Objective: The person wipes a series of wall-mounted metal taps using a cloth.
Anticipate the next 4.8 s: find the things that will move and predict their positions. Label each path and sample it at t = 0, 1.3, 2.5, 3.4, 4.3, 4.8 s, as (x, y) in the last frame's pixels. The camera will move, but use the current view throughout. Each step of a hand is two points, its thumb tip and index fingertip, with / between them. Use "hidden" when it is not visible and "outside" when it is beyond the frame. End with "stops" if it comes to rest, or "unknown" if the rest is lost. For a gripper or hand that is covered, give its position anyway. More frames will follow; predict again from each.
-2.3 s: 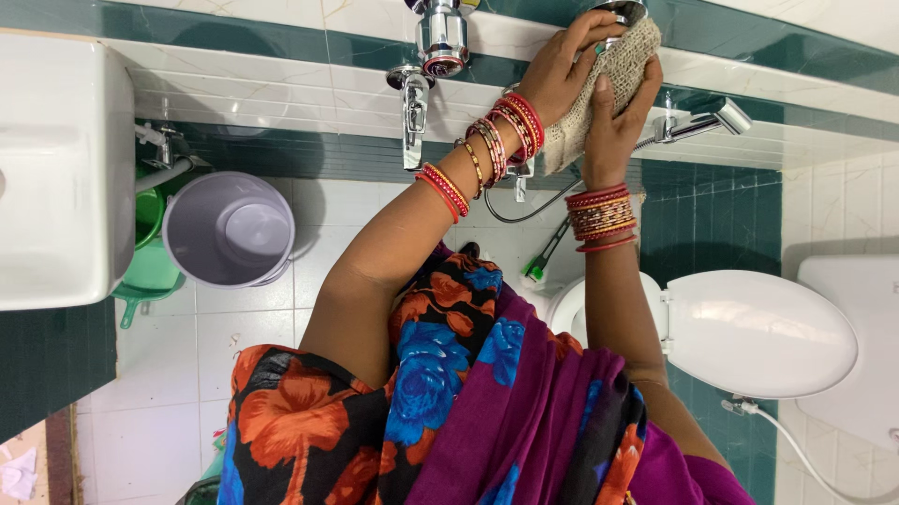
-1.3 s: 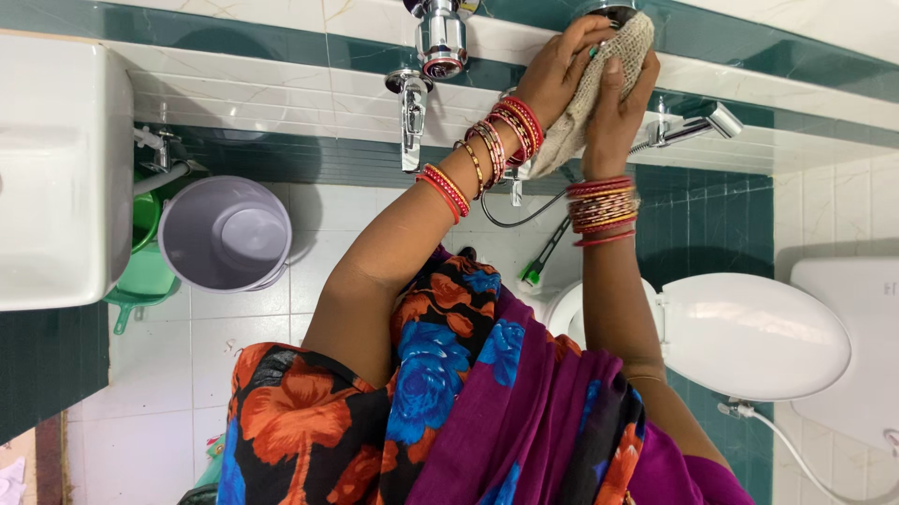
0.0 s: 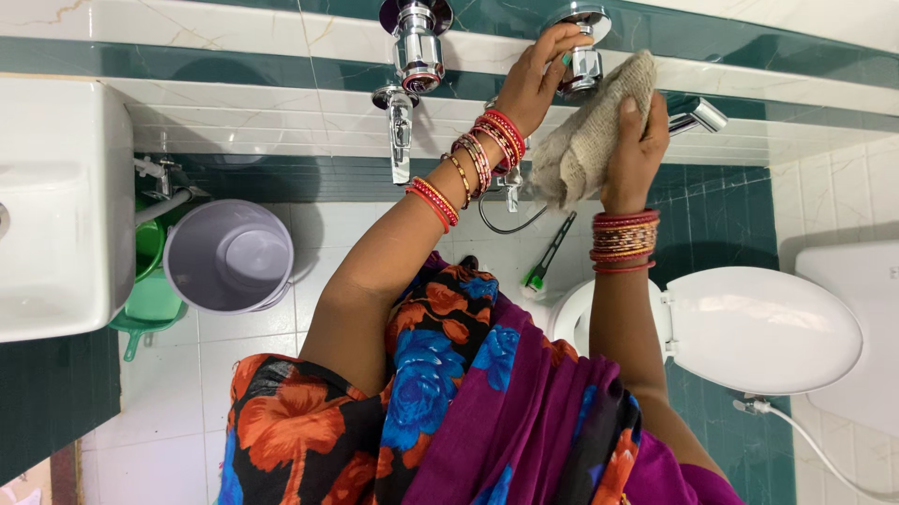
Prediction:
beige knitted cleaning cloth: (590, 133) (572, 96) (579, 87) (487, 97) (467, 100) (471, 108)
left hand: (561, 59)/(572, 28) (562, 59)/(572, 27) (546, 118)/(550, 102) (467, 86)/(444, 22) (471, 76)/(452, 16) (472, 76)/(448, 16)
right hand: (627, 103)/(621, 100) (586, 72)/(598, 56) (610, 54)/(610, 42) (503, 77)/(493, 42) (476, 64)/(477, 47) (478, 57)/(456, 37)

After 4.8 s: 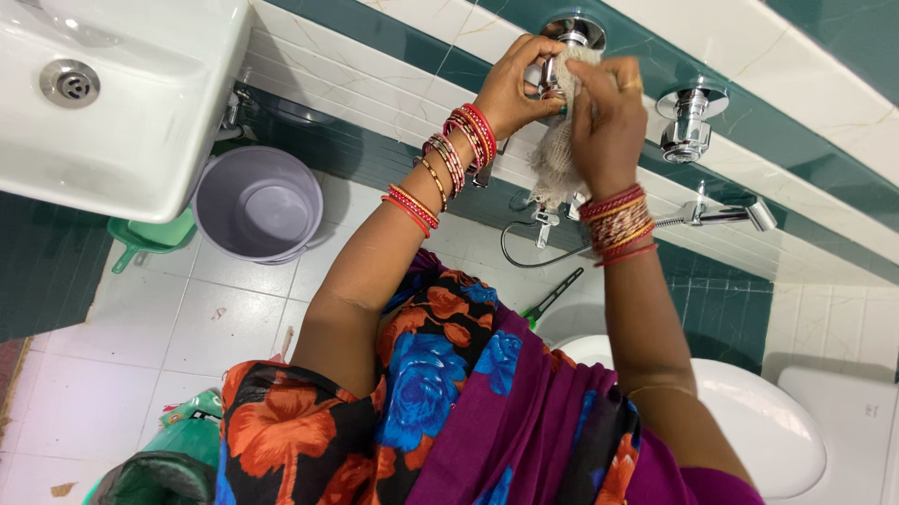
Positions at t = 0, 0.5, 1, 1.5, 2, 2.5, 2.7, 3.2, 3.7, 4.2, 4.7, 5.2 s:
beige knitted cleaning cloth: (560, 129) (560, 137) (546, 136) (544, 142) (547, 116) (546, 112) (558, 124) (539, 132) (534, 139) (526, 143) (533, 136) (537, 127)
left hand: (561, 105)/(561, 47) (560, 107)/(560, 49) (562, 107)/(559, 50) (561, 111)/(560, 50) (557, 106)/(561, 48) (557, 105)/(556, 51) (557, 107)/(556, 53) (555, 77)/(566, 45) stops
right hand: (584, 87)/(572, 64) (596, 76)/(581, 55) (601, 72)/(591, 46) (591, 89)/(592, 62) (567, 101)/(565, 74) (554, 88)/(549, 79) (569, 58)/(564, 47) (592, 74)/(586, 58) (593, 83)/(572, 62) (562, 92)/(543, 76) (579, 96)/(583, 66) (573, 86)/(578, 63)

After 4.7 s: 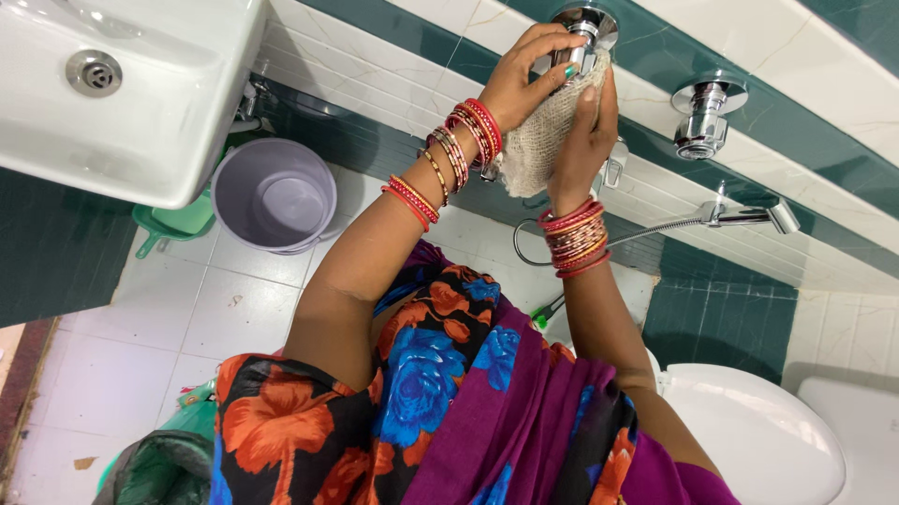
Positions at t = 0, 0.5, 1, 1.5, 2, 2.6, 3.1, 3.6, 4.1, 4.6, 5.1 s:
beige knitted cleaning cloth: (545, 132) (549, 124) (564, 142) (572, 137) (569, 120) (556, 126) (537, 153) (542, 214) (521, 156) (518, 152) (519, 144)
left hand: (569, 72)/(583, 40) (566, 69)/(578, 38) (569, 101)/(579, 42) (575, 101)/(580, 41) (569, 96)/(572, 38) (569, 91)/(578, 33) (581, 68)/(599, 37) (504, 120)/(507, 106) (508, 145)/(505, 147) (507, 146)/(508, 141) (506, 149)/(506, 138)
right hand: (592, 92)/(598, 62) (587, 82)/(592, 59) (594, 88)/(594, 67) (599, 66)/(596, 43) (589, 50)/(585, 37) (617, 68)/(616, 47) (599, 91)/(574, 79) (552, 174)/(550, 164) (533, 114)/(530, 100) (530, 111)/(524, 100) (532, 109)/(525, 94)

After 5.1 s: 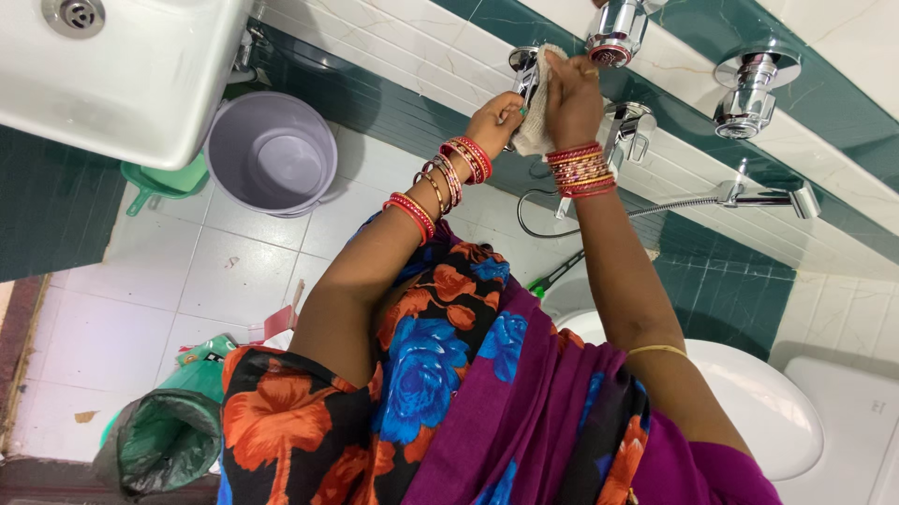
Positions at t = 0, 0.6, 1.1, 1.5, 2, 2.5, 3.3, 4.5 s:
beige knitted cleaning cloth: (537, 109) (518, 174) (508, 170) (509, 164) (501, 165) (500, 172) (538, 149) (558, 218)
left hand: (520, 115)/(521, 103) (505, 130)/(509, 110) (504, 135)/(507, 107) (504, 136)/(508, 109) (501, 138)/(505, 106) (504, 138)/(500, 104) (471, 145)/(475, 151) (567, 178)/(556, 181)
right hand: (554, 71)/(548, 53) (532, 140)/(527, 137) (520, 143)/(518, 129) (529, 130)/(528, 118) (533, 125)/(515, 120) (525, 123)/(534, 107) (498, 129)/(504, 103) (621, 197)/(599, 186)

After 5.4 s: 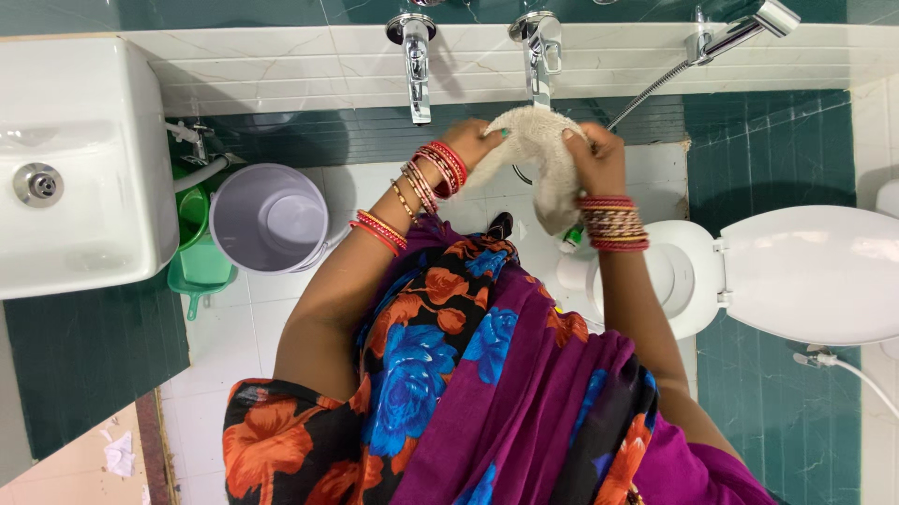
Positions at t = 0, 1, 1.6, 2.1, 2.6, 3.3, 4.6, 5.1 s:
beige knitted cleaning cloth: (541, 154) (538, 163) (575, 59) (539, 37) (551, 41) (577, 53) (518, 143) (514, 128)
left hand: (504, 136)/(489, 146) (531, 130)/(527, 111) (530, 93)/(532, 80) (539, 83)/(536, 79) (536, 100)/(537, 78) (529, 137)/(530, 124) (504, 75)/(505, 37) (502, 77)/(502, 33)
right hand: (567, 135)/(562, 142) (573, 152)/(559, 132) (575, 63)/(582, 31) (558, 63)/(545, 20) (572, 68)/(553, 27) (598, 63)/(582, 26) (532, 140)/(508, 107) (516, 118)/(522, 82)

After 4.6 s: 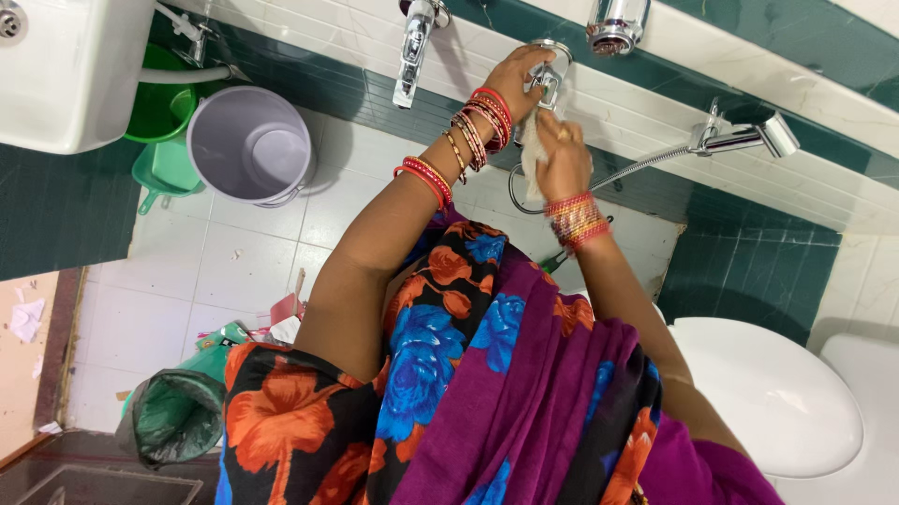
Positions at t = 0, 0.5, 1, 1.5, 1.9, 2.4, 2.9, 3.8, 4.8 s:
beige knitted cleaning cloth: (532, 157) (533, 142) (532, 134) (534, 133) (533, 136) (525, 136) (538, 152) (586, 123) (535, 169)
left hand: (538, 89)/(551, 52) (536, 89)/(550, 47) (534, 88)/(546, 45) (534, 88)/(546, 43) (534, 86)/(546, 43) (524, 84)/(534, 47) (476, 126)/(477, 114) (475, 130)/(477, 123) (488, 136)/(490, 127)
right hand: (547, 159)/(535, 119) (538, 134)/(554, 100) (543, 110)/(543, 87) (538, 122)/(547, 97) (540, 122)/(550, 87) (527, 149)/(530, 111) (514, 158)/(509, 138) (536, 126)/(547, 122) (540, 165)/(533, 137)

